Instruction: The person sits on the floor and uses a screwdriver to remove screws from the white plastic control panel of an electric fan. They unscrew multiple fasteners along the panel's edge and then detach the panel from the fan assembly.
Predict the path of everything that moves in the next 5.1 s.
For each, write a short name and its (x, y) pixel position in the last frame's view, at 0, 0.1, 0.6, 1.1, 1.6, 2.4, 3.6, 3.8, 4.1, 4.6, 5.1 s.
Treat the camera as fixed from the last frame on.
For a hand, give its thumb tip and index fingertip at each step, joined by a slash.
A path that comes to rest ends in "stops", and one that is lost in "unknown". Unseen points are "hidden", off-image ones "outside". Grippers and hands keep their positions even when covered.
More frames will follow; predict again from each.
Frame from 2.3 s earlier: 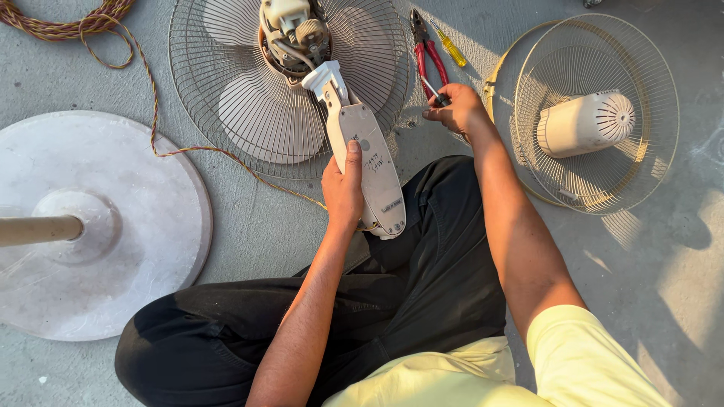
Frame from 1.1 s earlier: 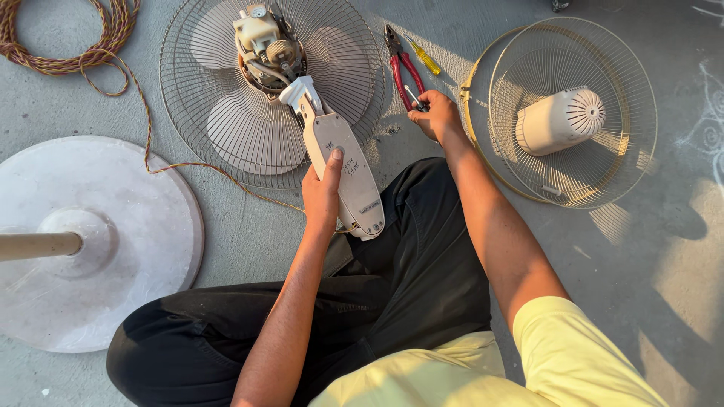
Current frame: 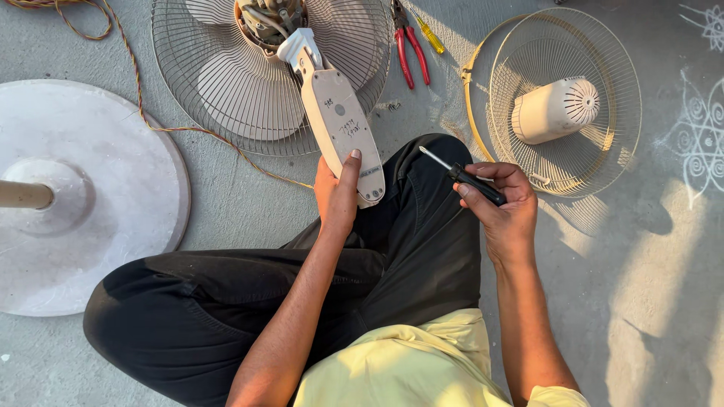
white plastic fan control panel: (344, 133) (343, 134) (355, 145) (357, 148) (357, 146) (359, 146) (353, 145) stops
black-handled screwdriver: (465, 177) (466, 176) (456, 181) (438, 198) (439, 194) (424, 198) (406, 199) (408, 195) (403, 188) (401, 193) (408, 203)
left hand: (353, 154)/(346, 150) (352, 155)/(350, 150) (367, 168)/(366, 162) (369, 172)/(365, 163) (370, 171)/(366, 164) (370, 175)/(364, 161) (364, 173)/(359, 158) stops
right hand: (461, 188)/(478, 171) (465, 186)/(485, 170) (470, 184)/(485, 161) (442, 207)/(464, 184) (442, 204)/(464, 181) (430, 204)/(436, 191) (414, 212)/(410, 168) (409, 181)/(412, 156) (404, 197)/(408, 152) (406, 205)/(405, 168) (397, 210)/(400, 177)

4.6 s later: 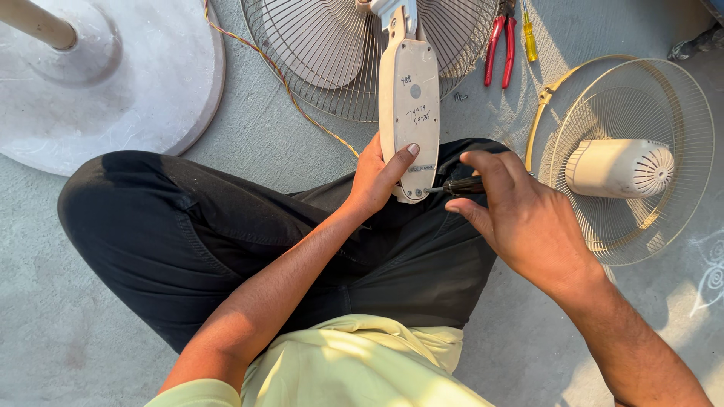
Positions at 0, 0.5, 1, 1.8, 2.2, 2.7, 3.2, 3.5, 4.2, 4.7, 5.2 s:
black-handled screwdriver: (459, 187) (465, 200) (471, 207) (480, 211) (479, 209) (471, 214) (470, 211) (462, 205) (463, 206) (466, 195) (467, 196)
right hand: (460, 202)/(475, 162) (450, 203)/(470, 169) (464, 203)/(496, 166) (482, 220)/(487, 192) (478, 206)/(487, 182) (464, 226)/(471, 192) (465, 220)/(469, 180) (467, 202)/(480, 159) (440, 220)/(473, 159) (461, 203)/(483, 162) (461, 203)/(486, 175)

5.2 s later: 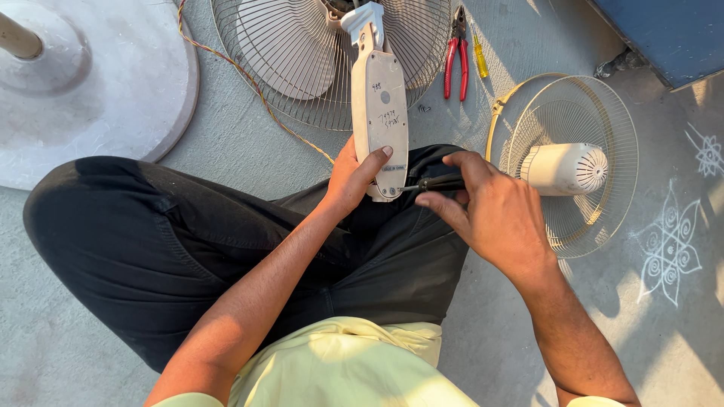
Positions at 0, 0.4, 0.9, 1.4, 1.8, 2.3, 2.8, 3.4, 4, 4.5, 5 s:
black-handled screwdriver: (436, 184) (435, 190) (434, 173) (430, 191) (421, 193) (425, 188) (424, 185) stops
right hand: (430, 191)/(452, 164) (431, 189)/(453, 157) (433, 183)/(443, 154) (410, 185)/(417, 178) stops

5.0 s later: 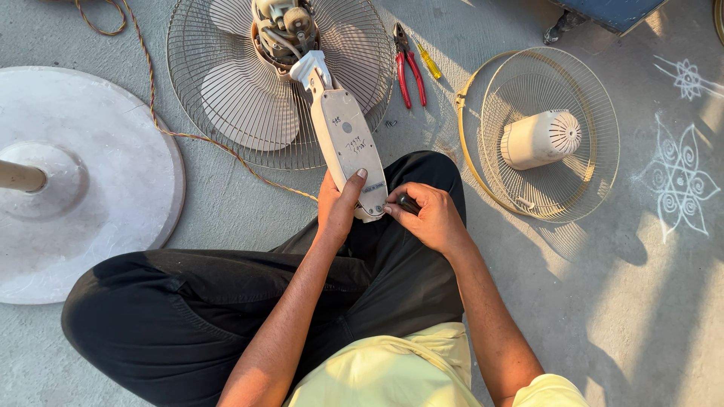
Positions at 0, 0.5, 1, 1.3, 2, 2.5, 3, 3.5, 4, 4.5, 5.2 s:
white plastic fan control panel: (348, 149) (351, 147) (349, 146) (346, 143) (347, 136) (352, 141) (347, 146) (344, 148) (325, 153) (277, 151) (264, 140)
black-handled screwdriver: (406, 201) (416, 192) (422, 93) (400, 99) (415, 75) (426, 205) (422, 211) (422, 214) (425, 226) (378, 206) (301, 213)
left hand: (360, 174)/(357, 164) (361, 171)/(359, 162) (354, 165)/(354, 159) (351, 167)/(352, 156) (357, 158)/(355, 148) (370, 151)/(362, 157) (379, 241)/(363, 220) (384, 242)/(364, 208) (331, 232)/(339, 220) (280, 222)/(274, 214) (264, 211)/(256, 204)
right hand: (386, 210)/(392, 200) (394, 195)/(397, 191) (412, 100)/(419, 93) (398, 109)/(401, 101) (412, 77)/(415, 70) (410, 212)/(405, 194) (404, 214)/(400, 199) (404, 215)/(400, 200) (429, 199)/(419, 182) (399, 210)/(406, 189) (326, 224)/(334, 202)

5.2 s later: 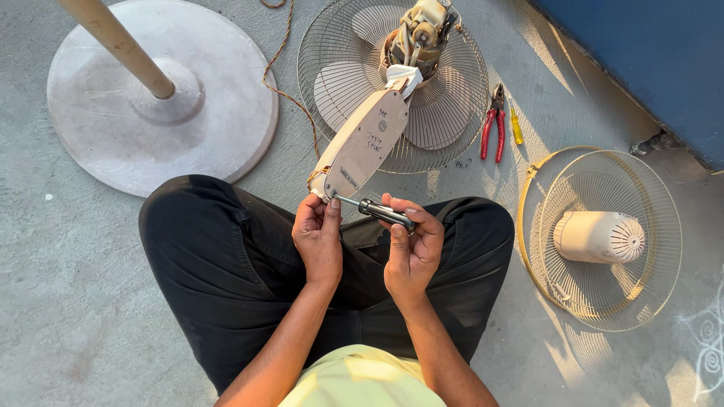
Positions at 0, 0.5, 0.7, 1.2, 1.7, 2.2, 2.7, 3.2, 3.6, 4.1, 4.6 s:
black-handled screwdriver: (377, 210) (375, 205) (372, 198) (366, 194) (367, 197) (369, 188) (368, 192) (365, 199) (364, 199) (363, 193) (367, 201)
right hand: (394, 227)/(408, 212) (388, 216)/(399, 197) (382, 203)/(393, 194) (378, 187)/(386, 192) (371, 204)/(381, 196) (384, 195)/(393, 178) (372, 206)/(391, 176) (375, 196)/(384, 173) (379, 200)/(386, 176) (375, 201)/(386, 178) (386, 205)/(387, 194)

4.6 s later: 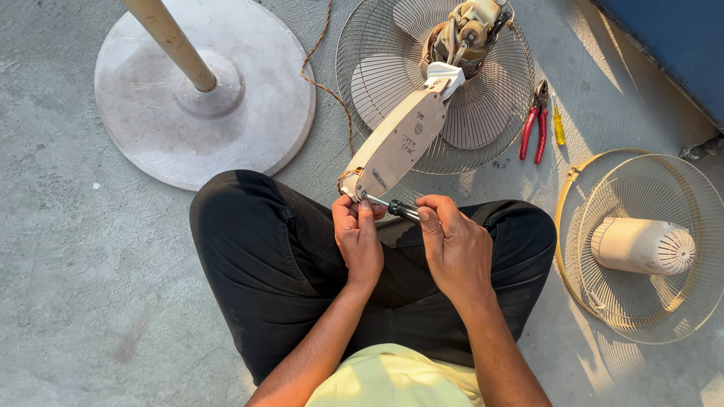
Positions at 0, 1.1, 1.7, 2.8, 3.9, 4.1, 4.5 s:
white plastic fan control panel: (395, 144) (399, 93) (394, 72) stops
black-handled screwdriver: (402, 209) (394, 147) (379, 108) (375, 100) (369, 124) (354, 157) (358, 187)
left hand: (364, 203)/(362, 195) (341, 121)/(331, 100) (336, 98)/(322, 86) (334, 95)/(322, 86) (337, 96)/(329, 88) stops
right hand: (422, 214)/(422, 203) (402, 157)/(415, 146) (384, 128)/(401, 91) (392, 112)/(395, 95) (408, 99)/(402, 95) (383, 106)/(380, 112) (357, 195)/(368, 167)

